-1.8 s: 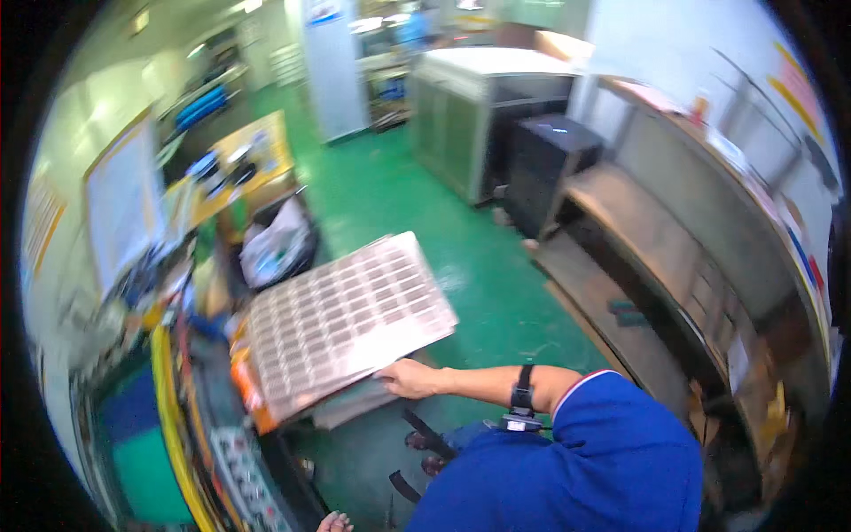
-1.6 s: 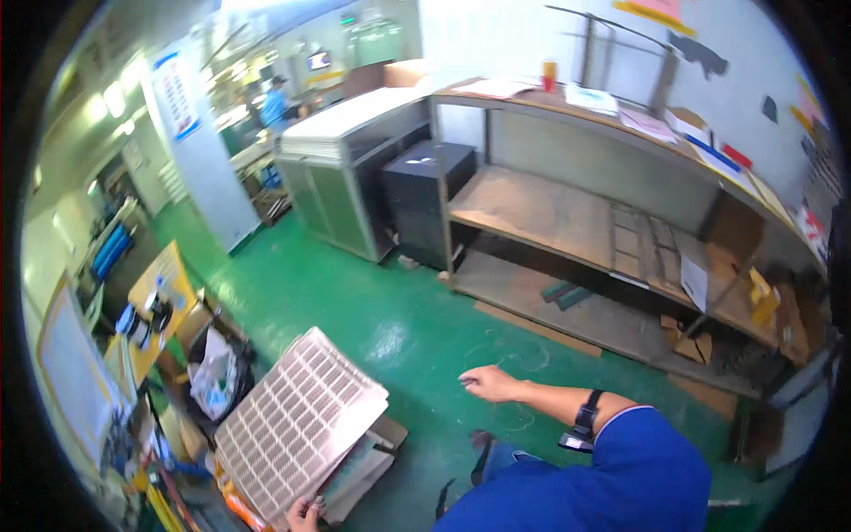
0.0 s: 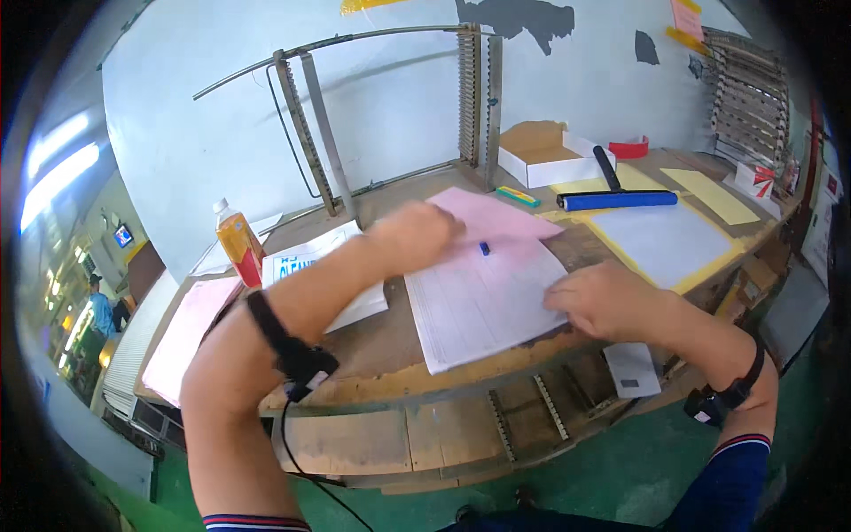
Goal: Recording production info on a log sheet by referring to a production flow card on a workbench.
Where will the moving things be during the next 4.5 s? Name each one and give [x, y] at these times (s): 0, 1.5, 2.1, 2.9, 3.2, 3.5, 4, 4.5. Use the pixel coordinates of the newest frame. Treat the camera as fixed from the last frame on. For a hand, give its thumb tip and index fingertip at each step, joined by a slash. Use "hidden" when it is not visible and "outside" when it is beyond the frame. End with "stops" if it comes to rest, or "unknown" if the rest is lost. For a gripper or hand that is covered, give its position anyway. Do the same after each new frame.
pink production flow card: [481, 223] [376, 283] [381, 291] [347, 298] [341, 293] [339, 290] [340, 286] [340, 280]
clear plastic sleeve: [481, 223] [376, 282] [377, 290] [347, 301] [340, 298] [337, 298] [338, 295] [338, 290]
blue pen: [484, 247] [497, 193] [477, 201] [474, 163] [507, 134] [518, 158] [521, 156] [521, 151]
white log sheet: [487, 306] [524, 297] stops
left hand: [440, 244]/[449, 233] [324, 280]/[322, 258] [326, 289]/[329, 275] [288, 289]/[293, 276] [281, 289]/[285, 272] [277, 287]/[283, 270] [277, 282]/[282, 267] [277, 277]/[280, 263]
right hand: [576, 314]/[561, 307] [469, 208]/[479, 193] [450, 227]/[461, 212] [469, 154]/[466, 177] [497, 134]/[493, 155] [502, 163]/[498, 179] [510, 157]/[510, 177] [513, 149]/[511, 171]

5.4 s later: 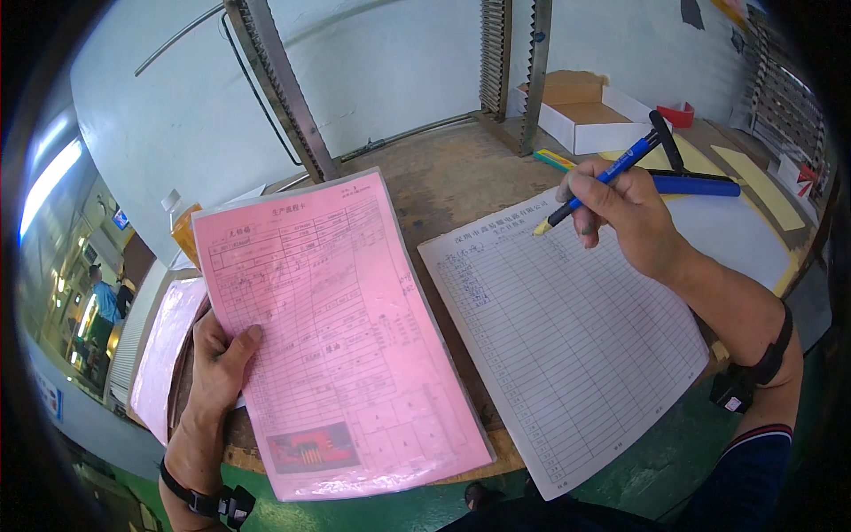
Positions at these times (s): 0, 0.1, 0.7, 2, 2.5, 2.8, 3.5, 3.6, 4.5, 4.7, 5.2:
pink production flow card: [335, 335] [334, 335] [331, 336] [334, 335] [332, 333] [321, 334] [317, 332] stops
clear plastic sleeve: [335, 335] [334, 335] [331, 336] [334, 335] [332, 333] [321, 334] [317, 332] stops
blue pen: [598, 181] [597, 180] [563, 194] [492, 178] [517, 203] [530, 216] [518, 225] [520, 223] [512, 222] [516, 222] [518, 218]
left hand: [256, 331]/[261, 305] [257, 331]/[261, 304] [251, 330]/[258, 304] [254, 327]/[259, 300] [250, 329]/[253, 299] [241, 331]/[247, 307] [240, 326]/[248, 305] stops
right hand: [576, 176]/[573, 209] [575, 175]/[573, 208] [578, 214]/[541, 179] [467, 198]/[471, 213] [477, 246]/[486, 258] [487, 255]/[495, 270] [477, 268]/[484, 282] [479, 266]/[484, 280] [473, 262]/[489, 286] [479, 268]/[487, 281] [480, 263]/[486, 278]

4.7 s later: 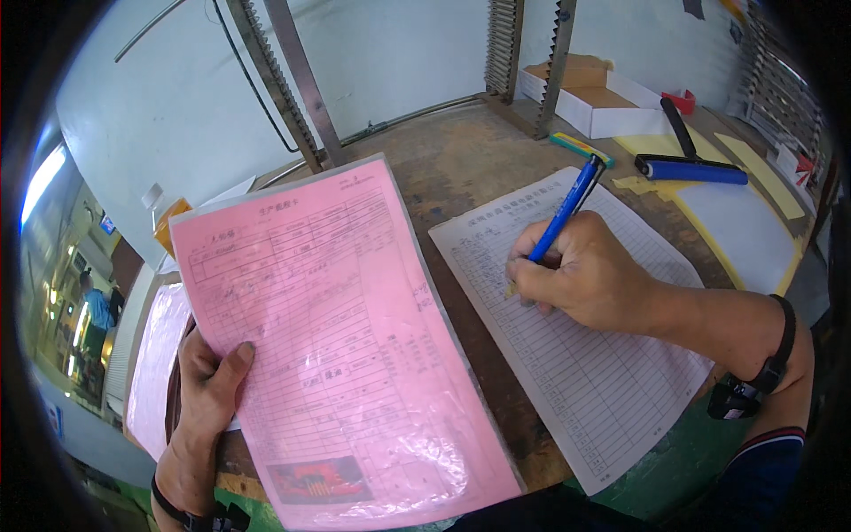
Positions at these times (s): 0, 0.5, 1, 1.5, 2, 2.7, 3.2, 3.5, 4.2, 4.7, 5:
blue pen: [555, 223] [557, 219] [559, 214] [561, 211] [558, 212] [557, 217] [556, 216] [555, 215] [556, 215] [636, 110] [665, 115]
right hand: [518, 273]/[524, 286] [519, 268]/[524, 283] [520, 261]/[531, 283] [522, 254]/[540, 281] [522, 257]/[528, 276] [518, 258]/[531, 280] [515, 257]/[527, 279] [514, 258]/[529, 280] [514, 259]/[527, 281] [592, 122]/[587, 158] [630, 120]/[619, 154]

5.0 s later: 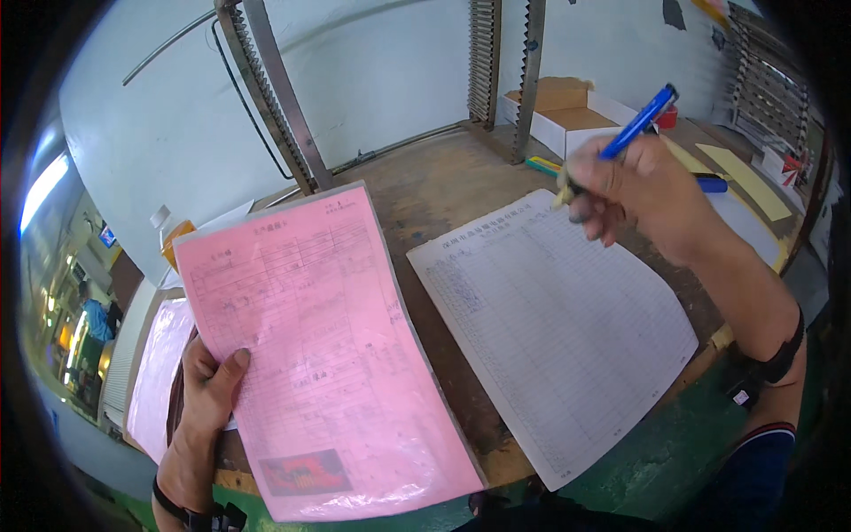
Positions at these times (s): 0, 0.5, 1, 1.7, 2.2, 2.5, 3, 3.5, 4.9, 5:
pink production flow card: [319, 354] [310, 340] [308, 342] [316, 343] [314, 334] [315, 329] [319, 322] [304, 318] [294, 325] [294, 325]
clear plastic sleeve: [319, 354] [310, 340] [308, 342] [316, 343] [314, 334] [315, 329] [319, 322] [304, 318] [294, 325] [294, 325]
blue pen: [614, 146] [599, 195] [603, 193] [610, 188] [614, 181] [612, 178] [617, 178] [603, 172] [580, 189] [580, 189]
left hand: [243, 354]/[248, 327] [235, 342]/[238, 321] [234, 346]/[236, 325] [237, 339]/[242, 317] [235, 334]/[241, 304] [227, 336]/[239, 300] [224, 328]/[236, 298] [213, 328]/[222, 299] [210, 335]/[215, 304] [210, 335]/[215, 304]
right hand: [578, 156]/[573, 186] [563, 219]/[565, 234] [569, 217]/[569, 226] [580, 207]/[578, 216] [584, 198]/[582, 205] [582, 194]/[581, 203] [584, 192]/[585, 202] [568, 195]/[570, 207] [550, 219]/[557, 239] [551, 219]/[558, 239]

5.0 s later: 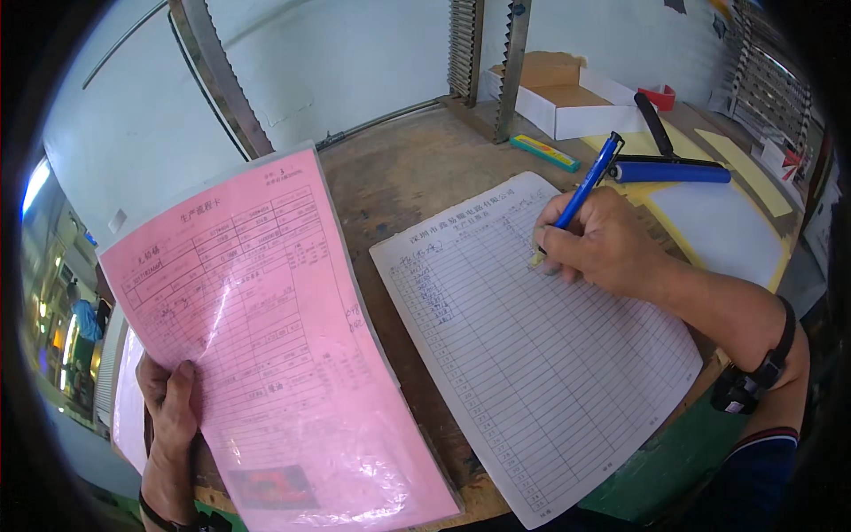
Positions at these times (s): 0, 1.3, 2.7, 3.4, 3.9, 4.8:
pink production flow card: [266, 348] [262, 350] [259, 348] [258, 347] [259, 345] [238, 264]
clear plastic sleeve: [266, 348] [262, 350] [260, 348] [258, 346] [260, 344] [237, 265]
blue pen: [577, 198] [577, 202] [586, 193] [587, 191] [596, 186] [610, 209]
left hand: [182, 366]/[185, 331] [183, 362]/[186, 329] [183, 360]/[187, 326] [181, 360]/[186, 329] [183, 359]/[186, 327] [131, 296]/[140, 256]
right hand: [542, 235]/[549, 255] [544, 237]/[554, 262] [550, 225]/[559, 250] [553, 225]/[563, 250] [560, 217]/[565, 242] [579, 223]/[539, 179]

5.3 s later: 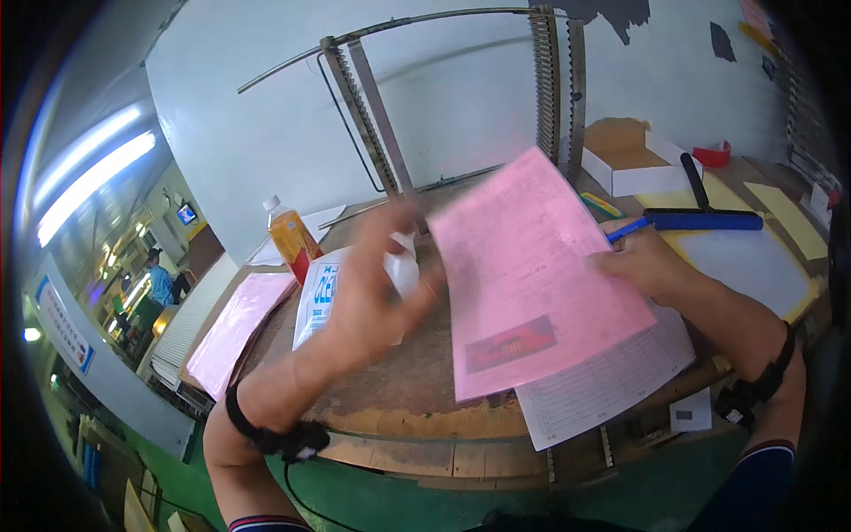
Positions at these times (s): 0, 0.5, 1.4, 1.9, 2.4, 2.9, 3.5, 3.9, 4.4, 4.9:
pink production flow card: [532, 273] [540, 265] [518, 301] [549, 312] stops
clear plastic sleeve: [532, 273] [540, 266] [489, 284] [481, 289] [479, 289] [480, 290] [476, 286] [466, 277] [467, 277] [480, 287]
blue pen: [625, 231] [624, 230] [622, 254] [657, 227] [575, 254] [560, 269] [562, 271] [561, 271] [559, 270] [597, 194]
left hand: [438, 277]/[426, 214] [496, 374]/[512, 347] [492, 371]/[503, 341] [444, 348]/[460, 326] [444, 352]/[457, 324] [444, 357]/[441, 339] [443, 351]/[451, 333] [433, 349]/[450, 318] [431, 351]/[447, 318] [437, 351]/[449, 330]
right hand: [589, 262]/[582, 244] [587, 262]/[583, 250] [590, 291]/[588, 259] [634, 238]/[627, 219] [542, 285]/[544, 297] [527, 296]/[532, 313] [529, 305]/[535, 322] [529, 303]/[537, 321] [529, 301]/[536, 322] [564, 218]/[567, 240]

